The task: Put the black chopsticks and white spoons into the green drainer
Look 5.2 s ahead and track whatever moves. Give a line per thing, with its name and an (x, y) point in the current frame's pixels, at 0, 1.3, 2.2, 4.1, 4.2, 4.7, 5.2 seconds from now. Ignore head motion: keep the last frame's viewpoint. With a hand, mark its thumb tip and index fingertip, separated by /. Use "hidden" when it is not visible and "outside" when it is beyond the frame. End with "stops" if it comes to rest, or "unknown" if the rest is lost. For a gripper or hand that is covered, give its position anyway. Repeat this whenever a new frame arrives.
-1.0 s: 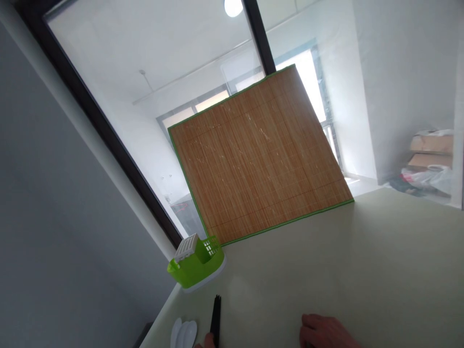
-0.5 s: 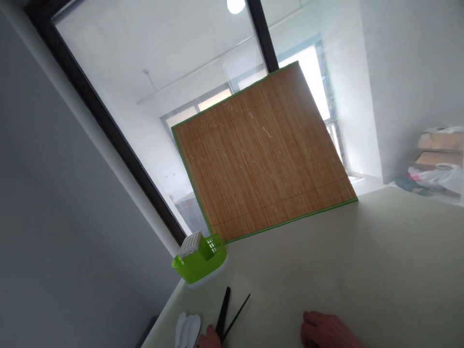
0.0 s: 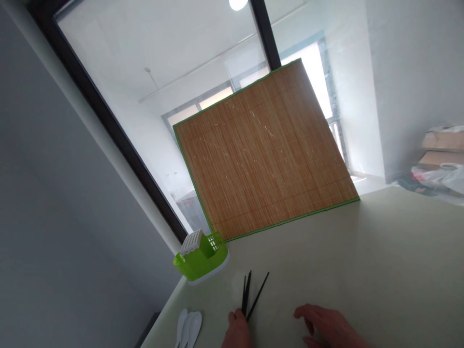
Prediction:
green drainer: (202, 257) (202, 257) (202, 257) (202, 257) (202, 257) (205, 257) (221, 251)
white spoons: (188, 330) (188, 330) (182, 342) (317, 313) (316, 303) stops
pair of black chopsticks: (246, 301) (356, 322) (363, 319) stops
left hand: (233, 329)/(244, 319) (359, 340)/(336, 305) outside (307, 328)/(292, 299) (271, 291)/(264, 270) (201, 244)/(185, 239) (215, 237)/(204, 232)
right hand: (311, 340)/(298, 324) (331, 279)/(330, 284) (315, 313)/(325, 321) (321, 312)/(326, 320) (320, 313)/(326, 321) (320, 312)/(326, 320) (319, 310)/(324, 316)

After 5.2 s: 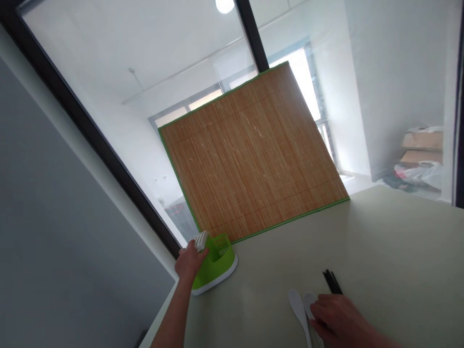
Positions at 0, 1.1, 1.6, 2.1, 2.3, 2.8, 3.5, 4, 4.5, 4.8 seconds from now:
green drainer: (213, 261) (298, 250) stops
pair of black chopsticks: hidden hidden hidden hidden (353, 306) (364, 297) (356, 272) (358, 278) (298, 251) (233, 218)
left hand: (206, 246)/(194, 242) (306, 241)/(287, 221) (294, 259)/(286, 244) (302, 300)/(308, 297) (304, 300)/(308, 296) (304, 298)/(308, 295) (362, 276)/(367, 284) (358, 276)/(362, 277) (302, 251)/(301, 245) (239, 217)/(236, 212)
right hand: (316, 319)/(322, 326) (331, 271)/(331, 277) (331, 279)/(329, 284) unknown

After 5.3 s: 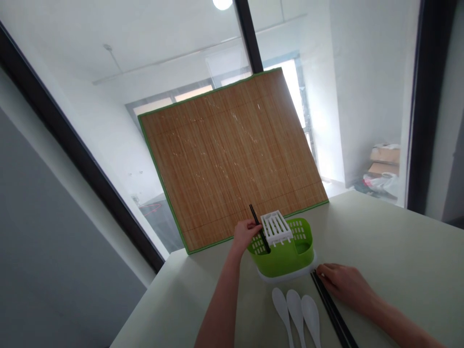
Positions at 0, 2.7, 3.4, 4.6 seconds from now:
pair of black chopsticks: hidden hidden (353, 308) (352, 288)
left hand: (261, 226)/(262, 226) (267, 247)/(269, 239) (303, 265)/(308, 263) (353, 298)/(360, 295)

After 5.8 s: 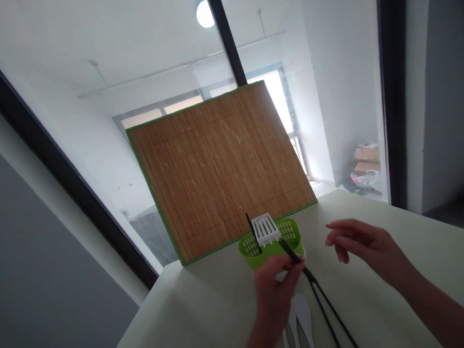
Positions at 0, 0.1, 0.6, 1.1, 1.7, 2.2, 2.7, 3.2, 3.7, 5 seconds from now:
pair of black chopsticks: (296, 260) (243, 234) (243, 231) (250, 233) stops
pair of black chopsticks: (331, 313) (331, 313) (331, 313) (331, 313) (331, 313) (331, 313) (324, 305) (318, 298) hidden (273, 275)
left hand: (300, 265)/(301, 260) (252, 240)/(251, 233) (243, 228)/(241, 228) (255, 230)/(252, 236) (253, 227)/(252, 230) (254, 227)/(252, 231) (235, 240)/(234, 237) (235, 247)/(236, 241) (258, 253)/(257, 244) (296, 272)/(299, 270)
right hand: (335, 242)/(326, 229) (328, 234)/(322, 229) (312, 249)/(309, 251) (308, 258)/(306, 262) (310, 262)/(307, 265) (315, 266)/(311, 269) unknown

